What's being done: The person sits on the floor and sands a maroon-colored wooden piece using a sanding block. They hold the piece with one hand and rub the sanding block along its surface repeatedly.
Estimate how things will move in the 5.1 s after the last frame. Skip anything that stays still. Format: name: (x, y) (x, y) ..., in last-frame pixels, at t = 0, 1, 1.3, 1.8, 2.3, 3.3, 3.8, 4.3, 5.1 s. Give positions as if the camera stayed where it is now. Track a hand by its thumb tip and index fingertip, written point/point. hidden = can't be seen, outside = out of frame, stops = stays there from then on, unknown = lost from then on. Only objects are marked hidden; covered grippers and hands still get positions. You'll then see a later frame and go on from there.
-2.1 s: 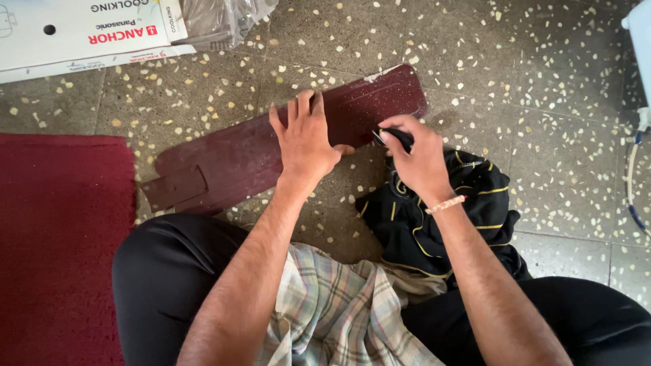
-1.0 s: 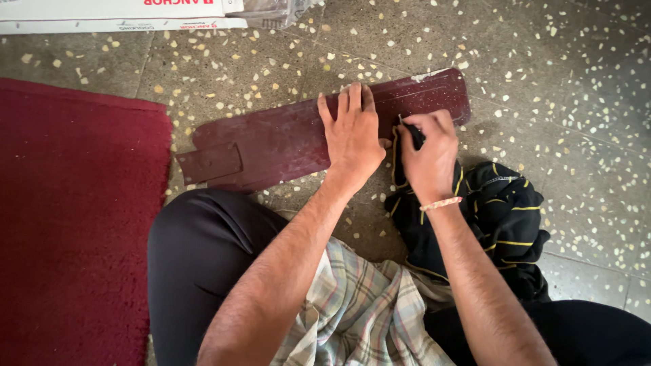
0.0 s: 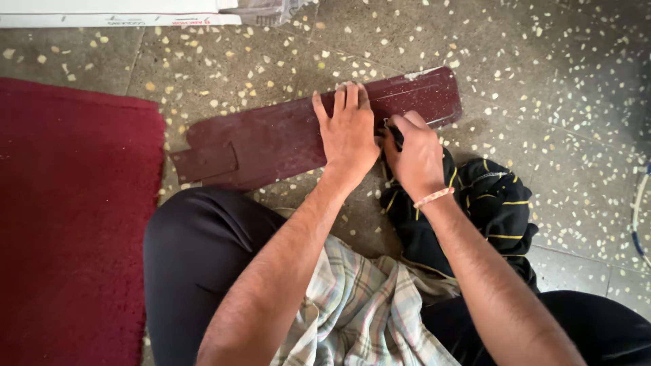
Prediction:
black cloth with yellow stripes: (460, 211) (456, 205) (458, 208) (455, 207) (457, 209) (457, 206) (454, 204) (455, 208) (456, 199)
right hand: (393, 127)/(395, 118) (389, 132)/(394, 122) (392, 113)/(396, 110) (396, 116)/(399, 113) (399, 120)/(401, 115) (391, 97)/(398, 90) (387, 91)/(394, 84) (385, 101)/(391, 95) (388, 81)/(398, 78)

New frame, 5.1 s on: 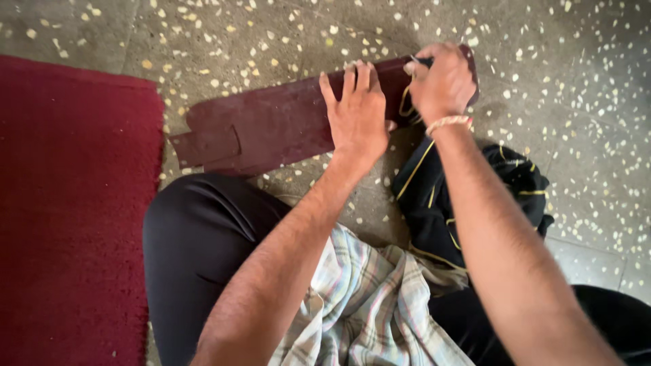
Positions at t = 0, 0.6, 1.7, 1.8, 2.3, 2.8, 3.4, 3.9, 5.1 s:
left hand: (386, 126)/(367, 73) (386, 127)/(368, 75) (374, 122)/(368, 73) (369, 122)/(368, 73) (372, 119)/(368, 73) (377, 118)/(371, 73) (374, 126)/(371, 75) (377, 127)/(372, 76) (389, 133)/(372, 74)
right hand: (403, 71)/(413, 68) (398, 81)/(407, 81) (397, 88)/(408, 83) (395, 87)/(402, 80) (394, 86)/(402, 79) (395, 86)/(404, 79) (396, 86)/(406, 82) (397, 89)/(407, 84) (417, 85)/(420, 78)

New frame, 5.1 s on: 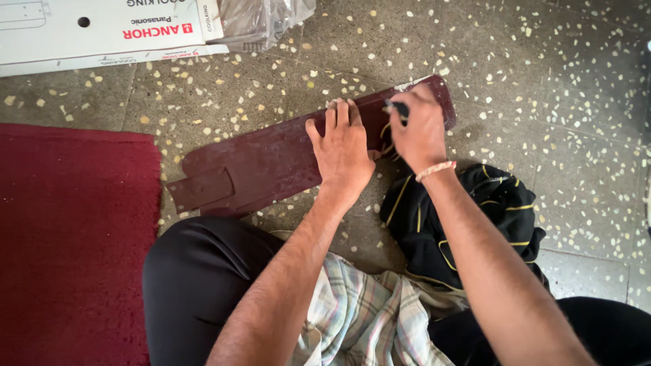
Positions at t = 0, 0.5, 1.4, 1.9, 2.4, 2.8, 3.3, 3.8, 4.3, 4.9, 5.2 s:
right hand: (390, 109)/(391, 103) (389, 103)/(392, 96) (386, 98)/(389, 94) (387, 94)/(393, 89) (397, 107)/(403, 101) (397, 106)/(399, 96) (394, 104)/(397, 97) (400, 95)/(402, 90) (399, 94)/(403, 88) (384, 95)/(387, 91) (380, 93)/(382, 87)

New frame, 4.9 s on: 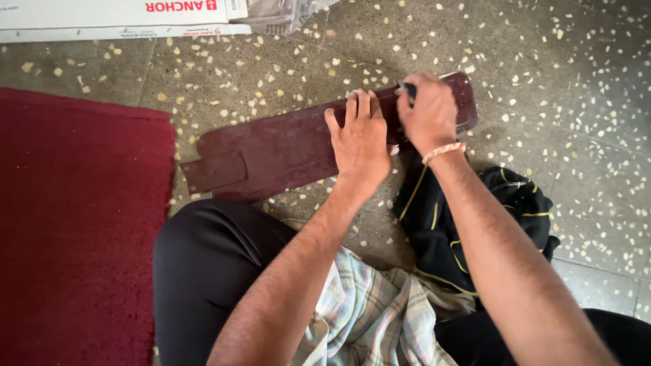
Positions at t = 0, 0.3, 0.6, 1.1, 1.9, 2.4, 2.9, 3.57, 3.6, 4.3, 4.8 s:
right hand: (405, 90)/(408, 86) (401, 87)/(403, 82) (412, 84)/(417, 78) (408, 89)/(412, 84) (416, 102)/(420, 96) (419, 106)/(421, 96) (416, 114)/(416, 106) (415, 115)/(418, 108) (416, 114)/(419, 107) (414, 113)/(414, 107) (406, 118)/(406, 106)

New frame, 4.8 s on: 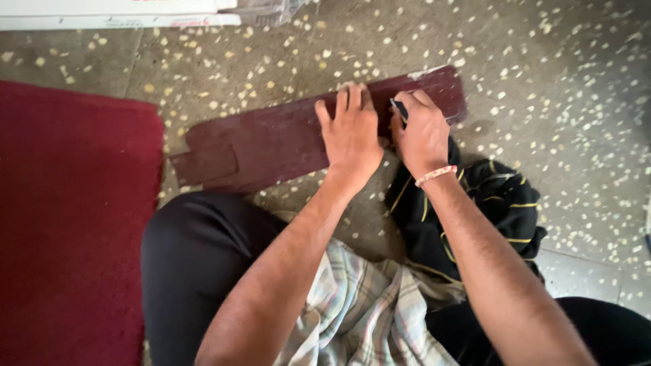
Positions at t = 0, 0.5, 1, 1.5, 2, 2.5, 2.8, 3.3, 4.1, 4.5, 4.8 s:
left hand: (371, 135)/(360, 85) (367, 139)/(357, 88) (373, 143)/(358, 86) (381, 142)/(359, 86) (380, 143)/(358, 87) (380, 140)/(360, 86) (379, 141)/(360, 86) (381, 141)/(360, 85) stops
right hand: (398, 110)/(398, 97) (392, 111)/(390, 99) (398, 115)/(396, 106) (408, 119)/(409, 113) (409, 115)/(411, 107) (411, 125)/(411, 114) (413, 130)/(414, 124) (406, 141)/(408, 127) (410, 144)/(414, 130) (420, 140)/(423, 131) (416, 140)/(420, 133)

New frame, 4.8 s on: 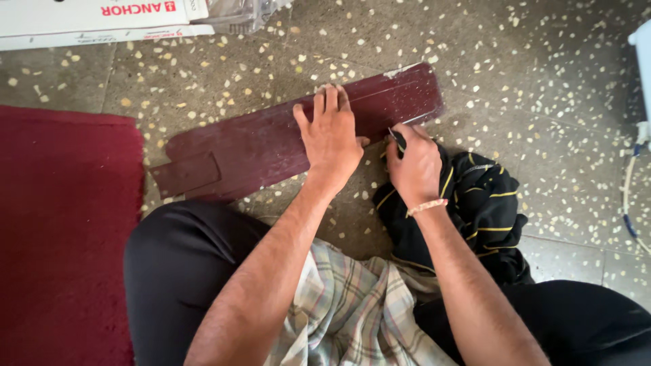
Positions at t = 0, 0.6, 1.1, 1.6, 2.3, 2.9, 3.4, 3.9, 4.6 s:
black cloth with yellow stripes: (450, 208) (448, 209) (444, 212) (489, 198) (467, 196) (459, 198) (445, 201) (435, 206) (433, 208)
left hand: (365, 139)/(338, 85) (362, 143)/(334, 88) (365, 151)/(350, 74) (378, 162)/(378, 82) (397, 118)/(389, 122) (396, 136)/(384, 123) (375, 136)/(369, 123) (375, 120)/(380, 107) (380, 131)/(379, 121)
right hand: (396, 136)/(399, 129) (401, 129)/(405, 122) (438, 143)/(441, 133) (429, 124)/(426, 118) (432, 133)/(440, 118) (396, 148)/(400, 143) (411, 136)/(407, 129) (422, 151)/(423, 109) (420, 156)/(424, 112)

